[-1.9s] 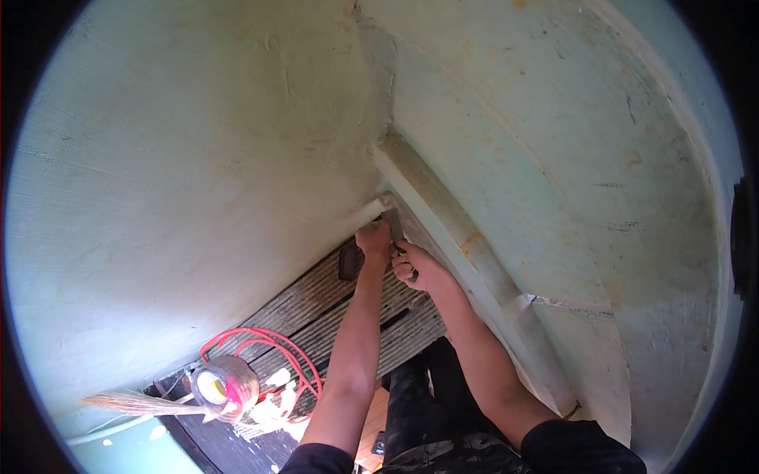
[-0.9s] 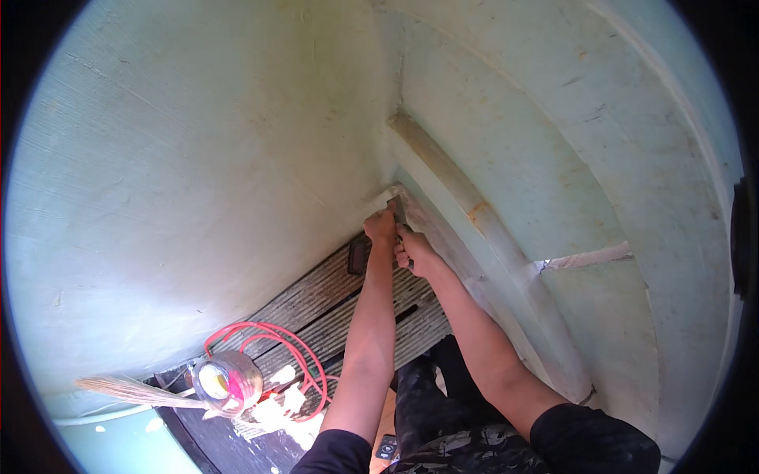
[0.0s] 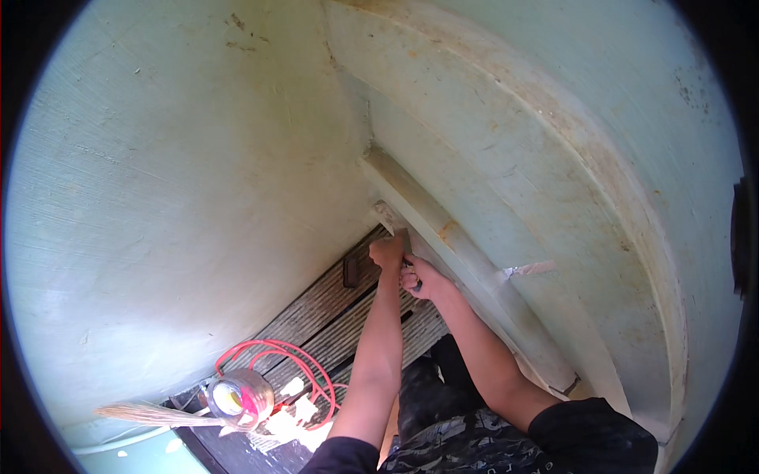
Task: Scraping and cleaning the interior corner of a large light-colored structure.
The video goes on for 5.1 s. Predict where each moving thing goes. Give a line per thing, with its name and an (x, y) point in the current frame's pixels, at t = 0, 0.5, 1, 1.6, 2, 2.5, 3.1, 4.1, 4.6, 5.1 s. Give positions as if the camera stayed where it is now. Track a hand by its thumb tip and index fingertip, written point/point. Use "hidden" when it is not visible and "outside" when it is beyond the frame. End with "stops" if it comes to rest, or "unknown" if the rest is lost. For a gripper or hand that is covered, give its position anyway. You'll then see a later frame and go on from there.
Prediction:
putty knife with black and yellow handle: (407, 255) (405, 264) (416, 288) (424, 297) (432, 274) (391, 211) (396, 232) (389, 215) (410, 245) (414, 248)
left hand: (396, 237)/(388, 248) (395, 240)/(386, 254) (401, 271)/(395, 283) (399, 306)/(405, 312) (434, 337)/(436, 337) (457, 335)/(455, 333) (455, 344)/(454, 341) (459, 350)/(460, 344) (457, 346)/(458, 341) (391, 284)/(397, 279)
right hand: (403, 259)/(406, 270) (402, 263)/(404, 274) (409, 294)/(414, 309) (432, 323)/(421, 300) (442, 295)/(432, 267) (401, 233)/(390, 208) (405, 245)/(394, 218) (396, 232)/(388, 205) (416, 262)/(417, 238) (418, 259)/(430, 264)

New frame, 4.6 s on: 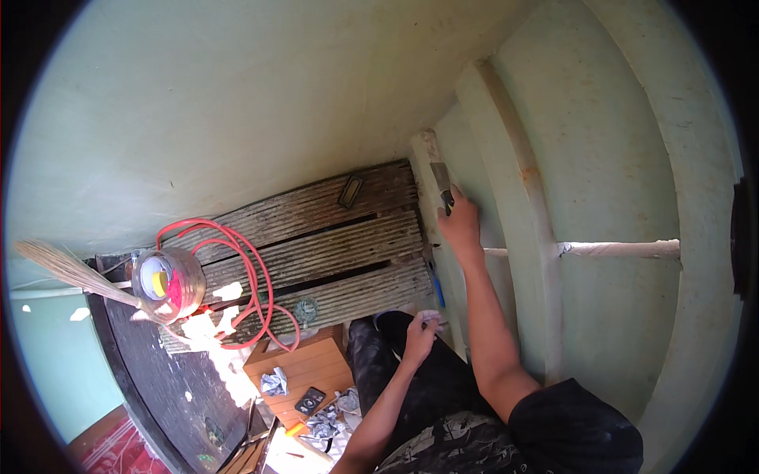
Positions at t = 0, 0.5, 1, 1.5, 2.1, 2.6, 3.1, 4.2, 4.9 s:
putty knife with black and yellow handle: (445, 190) (447, 195) (438, 184) (430, 168) (428, 166) (431, 169) (453, 254) (447, 304) (465, 318)
left hand: (434, 320)/(436, 315) (406, 219)/(413, 217) (428, 173)/(429, 181) (420, 161)/(416, 170) (422, 156)/(414, 166) (421, 155)/(417, 164) (419, 159)/(428, 135) (411, 201)/(413, 161) (369, 357)/(365, 341)
right hand: (443, 209)/(455, 186) (447, 207)/(453, 220) (436, 194)/(432, 199) (427, 176)/(426, 188) (423, 176)/(422, 188) (426, 176)/(424, 190) (448, 268)/(450, 272) (446, 320)/(452, 323) (467, 333)/(476, 330)

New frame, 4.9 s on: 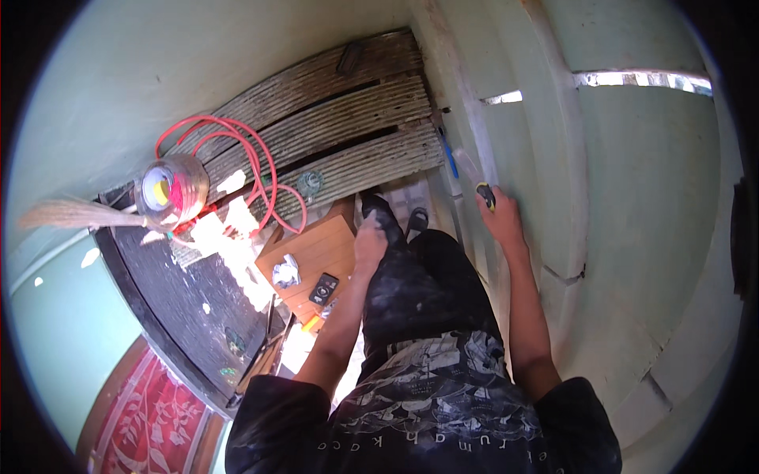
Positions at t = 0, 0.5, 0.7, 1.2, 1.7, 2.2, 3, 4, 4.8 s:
putty knife with black and yellow handle: (478, 181) (463, 200) (467, 211) (469, 217) (471, 219) (470, 229) (453, 264) (431, 352) (398, 388)
curled reddish-brown sandpaper sheet: hidden hidden hidden (307, 354) (307, 354) (307, 354) (307, 354) (310, 365) (422, 361)
left hand: (378, 230)/(373, 213) (379, 337)/(371, 325) (386, 359)/(383, 351) (394, 371)/(388, 365) (382, 361)/(373, 358) (385, 356)/(380, 352) (357, 398)/(351, 393) (308, 386)/(303, 382) (403, 396)/(400, 380)
right hand: (480, 198)/(490, 197) (469, 225)/(475, 219) (472, 238)/(478, 230) (469, 240)/(476, 232) (473, 242)/(480, 234) (474, 247)/(478, 238) (462, 277)/(468, 265) (430, 363)/(435, 355) (417, 395)/(414, 381)

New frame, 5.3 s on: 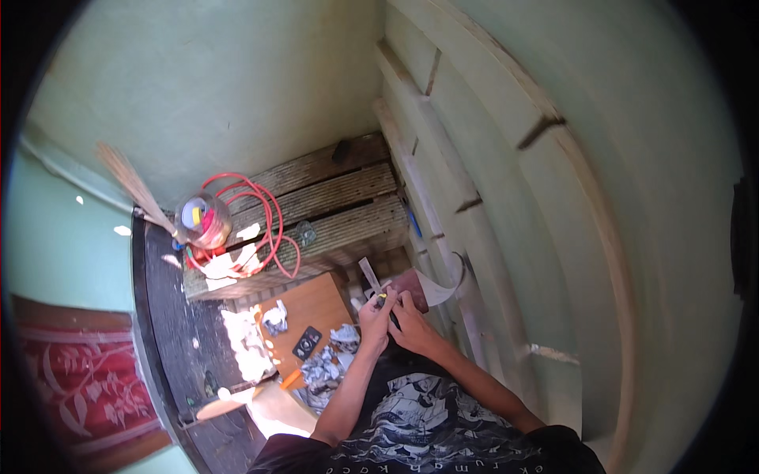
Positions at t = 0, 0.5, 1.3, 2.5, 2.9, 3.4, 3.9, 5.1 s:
putty knife with black and yellow handle: (376, 286) (340, 205) (312, 166) (320, 242) (320, 235) (320, 226) (320, 219) (315, 228)
curled reddish-brown sandpaper sheet: (421, 286) (373, 215) (364, 156) (389, 117) (390, 128) (413, 193) (426, 227) (397, 149)
left hand: (387, 292)/(393, 289) (352, 205)/(360, 204) (322, 156)/(326, 156) (330, 234)/(337, 236) (329, 226)/(336, 228) (330, 218)/(337, 221) (333, 215)/(337, 216) (327, 225)/(330, 225)
right hand: (390, 322)/(390, 297) (375, 209)/(388, 166) (382, 157)/(395, 141) (377, 111)/(382, 102) (385, 131)/(386, 129) (414, 201)/(416, 189) (423, 228)/(425, 217) (385, 144)/(392, 136)

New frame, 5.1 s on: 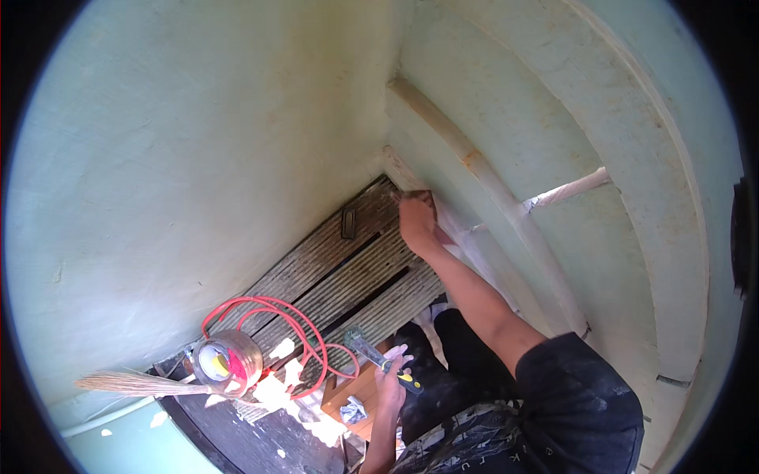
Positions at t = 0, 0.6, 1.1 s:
curled reddish-brown sandpaper sheet: (423, 207) (412, 189) (428, 218)
right hand: (410, 211)/(414, 194) (391, 190)/(397, 170) (407, 211)/(411, 194)

